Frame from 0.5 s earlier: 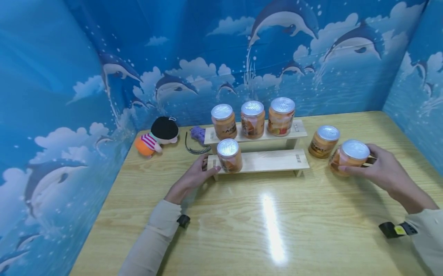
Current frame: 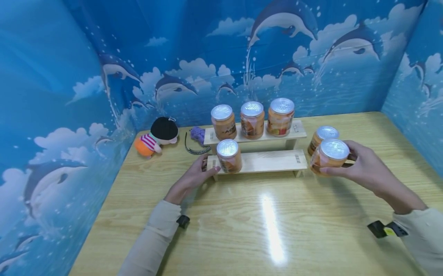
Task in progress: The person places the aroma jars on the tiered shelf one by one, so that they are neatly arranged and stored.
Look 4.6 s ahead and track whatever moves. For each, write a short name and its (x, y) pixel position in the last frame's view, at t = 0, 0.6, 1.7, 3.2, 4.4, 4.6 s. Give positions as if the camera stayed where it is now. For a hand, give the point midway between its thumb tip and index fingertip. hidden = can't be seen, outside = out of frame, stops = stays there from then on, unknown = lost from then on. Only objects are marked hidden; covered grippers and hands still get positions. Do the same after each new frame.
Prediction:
orange aroma jar with silver lid: (330, 157) (289, 158) (256, 156) stops
right hand: (326, 157) (285, 157) (255, 155) (319, 135) (326, 140) (323, 140)

